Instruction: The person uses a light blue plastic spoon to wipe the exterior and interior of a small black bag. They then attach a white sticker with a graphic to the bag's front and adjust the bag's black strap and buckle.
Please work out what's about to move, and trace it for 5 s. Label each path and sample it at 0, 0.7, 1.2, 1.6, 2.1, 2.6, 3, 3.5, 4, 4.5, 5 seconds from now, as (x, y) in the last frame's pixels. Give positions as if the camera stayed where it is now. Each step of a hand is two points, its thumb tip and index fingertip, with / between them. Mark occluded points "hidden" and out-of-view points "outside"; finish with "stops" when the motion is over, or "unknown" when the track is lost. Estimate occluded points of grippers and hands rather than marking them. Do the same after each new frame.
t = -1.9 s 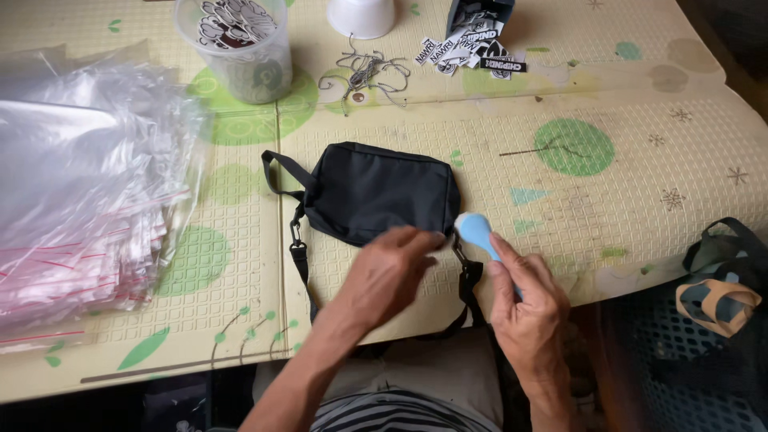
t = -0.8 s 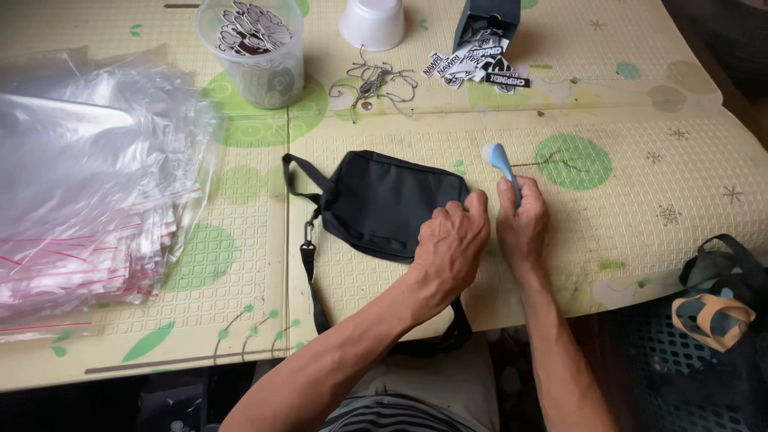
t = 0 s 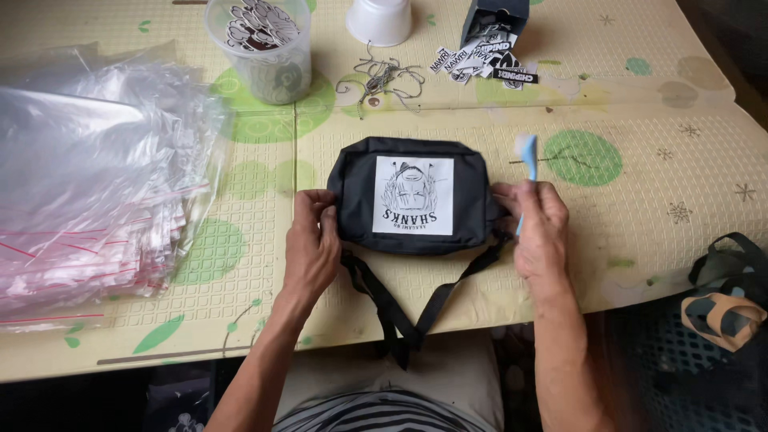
small black bag with strap: (410, 196) (392, 202) (390, 201) (391, 202) (393, 202) (392, 203) (395, 203) stops
light blue spoon-shaped brush: (529, 178) (357, 179) (370, 227) (383, 236) (402, 171) (419, 215) (439, 238) (445, 192) (462, 192) (480, 210) (385, 230)
left hand: (330, 208)/(331, 196) (347, 233)/(322, 208) (362, 248)/(334, 206) stops
right hand: (527, 176)/(516, 190) (374, 186)/(352, 175) (382, 224)/(361, 218) (393, 234)/(372, 227) (415, 178)/(397, 162) (427, 221)/(409, 214) (448, 233)/(424, 233) (454, 199)/(434, 187) (475, 200)/(457, 192) (495, 210)/(474, 202) (407, 242)/(380, 221)

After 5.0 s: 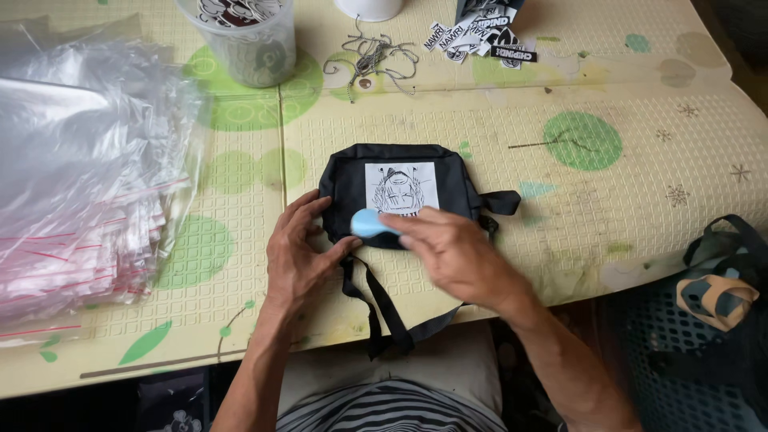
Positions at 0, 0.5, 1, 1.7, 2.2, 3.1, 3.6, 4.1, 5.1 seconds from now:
light blue spoon-shaped brush: (385, 226) (548, 209) (341, 168) (419, 268) (449, 237) (415, 226) (424, 244) (427, 220) (543, 188)
left hand: (359, 239)/(328, 200) (355, 240)/(328, 202) (345, 205)/(327, 198) (349, 202)/(328, 198) (376, 219)/(361, 201) (369, 190)/(363, 204) (367, 187)/(362, 200) (368, 186)/(346, 203) (362, 184)/(355, 203)
right hand: (409, 238)/(379, 216) (558, 239)/(552, 208) (363, 190)/(335, 165) (436, 291)/(419, 261) (464, 269)/(460, 237) (430, 258)/(413, 228) (442, 264)/(429, 236) (436, 238)/(433, 211) (540, 206)/(550, 193)

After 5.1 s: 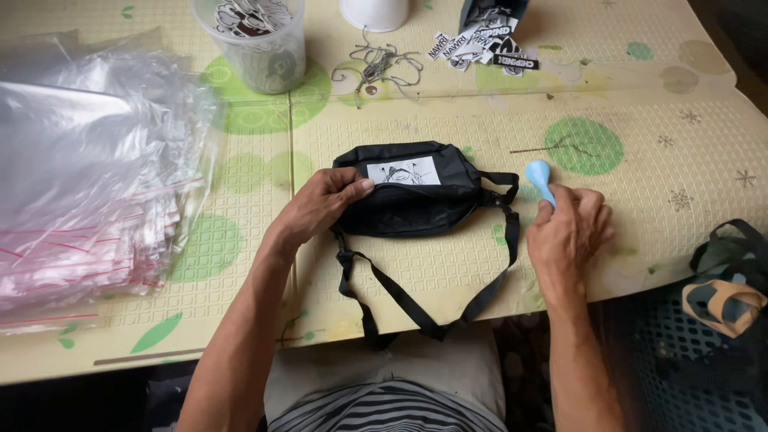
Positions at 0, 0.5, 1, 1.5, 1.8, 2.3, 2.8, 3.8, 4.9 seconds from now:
small black bag with strap: (406, 190) (407, 187) (407, 187) (407, 185) (407, 183) (404, 186) (402, 183) (399, 183) (389, 183)
left hand: (368, 184)/(362, 202) (370, 180)/(361, 196) (345, 140)/(370, 181) (341, 140)/(367, 184) (342, 143)/(366, 184) (394, 185)/(374, 196) (419, 239)/(401, 214) (272, 257)/(278, 236) (307, 209)/(298, 206)
right hand: (543, 207)/(552, 194) (349, 227)/(352, 221) (331, 220)/(336, 218) (336, 225)/(337, 219) (356, 231)/(360, 227) (440, 233)/(449, 233) (441, 281)/(450, 267) (437, 216)/(434, 203) (491, 393)/(507, 398)

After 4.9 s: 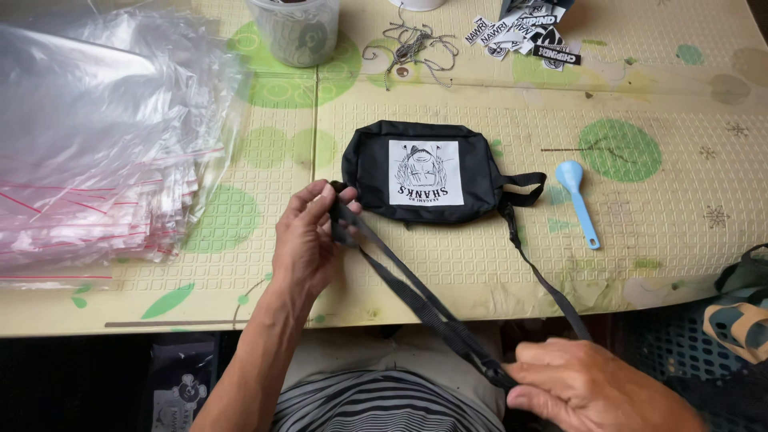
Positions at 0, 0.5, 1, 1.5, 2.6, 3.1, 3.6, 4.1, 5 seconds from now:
small black bag with strap: (421, 172) (424, 173) (423, 173) (424, 173) (421, 176) (419, 175) (414, 173) (399, 171) (391, 175)
left hand: (332, 190)/(322, 186) (314, 197)/(341, 187) (340, 222)/(341, 187) (340, 233)/(346, 190) (338, 207)/(332, 189) (345, 205)/(331, 187) (330, 195)/(322, 183) (308, 191)/(301, 178) (298, 203)/(291, 197)
right hand: (507, 396)/(521, 403) (422, 274)/(427, 230) (376, 208)/(365, 189) (386, 201)/(377, 201) (365, 226)/(361, 232) (361, 238)/(358, 231) (452, 337)/(442, 350) (556, 290)/(553, 299) (525, 277)/(532, 279)

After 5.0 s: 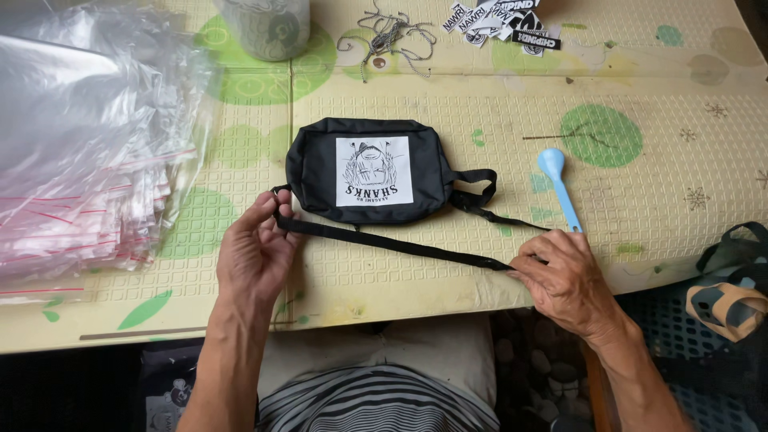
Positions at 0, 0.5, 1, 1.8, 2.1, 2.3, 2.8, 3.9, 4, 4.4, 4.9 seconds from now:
left hand: (275, 203)/(268, 198) (319, 230)/(299, 213) (408, 225)/(406, 197) (411, 195)/(410, 190) (407, 190)/(410, 183) (411, 190)/(413, 182) (411, 199)/(412, 185) (412, 201)/(416, 195) (411, 200)/(415, 194) (410, 206)/(418, 183) (423, 199)/(417, 183)
right hand: (509, 269)/(516, 270) (517, 263)/(518, 267) (502, 238)/(514, 222) (437, 224)/(427, 216) (422, 207)/(417, 206) (424, 198)/(419, 197) (430, 207)/(434, 206) (435, 193)/(443, 167) (442, 191)/(447, 177) (442, 185)/(454, 176) (446, 193)/(454, 173)

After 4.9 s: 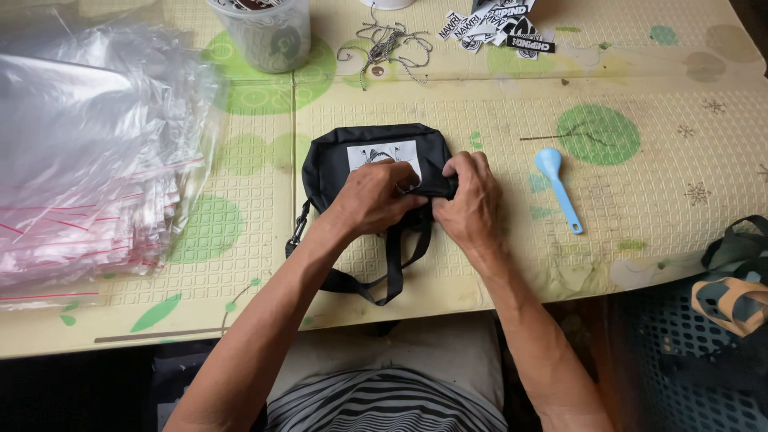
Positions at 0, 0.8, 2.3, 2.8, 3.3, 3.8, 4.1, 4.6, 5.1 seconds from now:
left hand: (420, 200)/(414, 186) (415, 205)/(415, 189) (410, 196)/(417, 190) (404, 197)/(408, 182) (410, 196)/(414, 182) (413, 198)/(415, 185) (413, 198)/(418, 182) (408, 202)/(414, 196) (416, 205)/(424, 197)
right hand: (443, 195)/(450, 175) (449, 199)/(445, 177) (447, 195)/(453, 173) (456, 209)/(468, 187) (433, 199)/(462, 183) (446, 181)/(462, 168) (442, 200)/(472, 188) (441, 198)/(453, 197) (427, 175)/(465, 158)

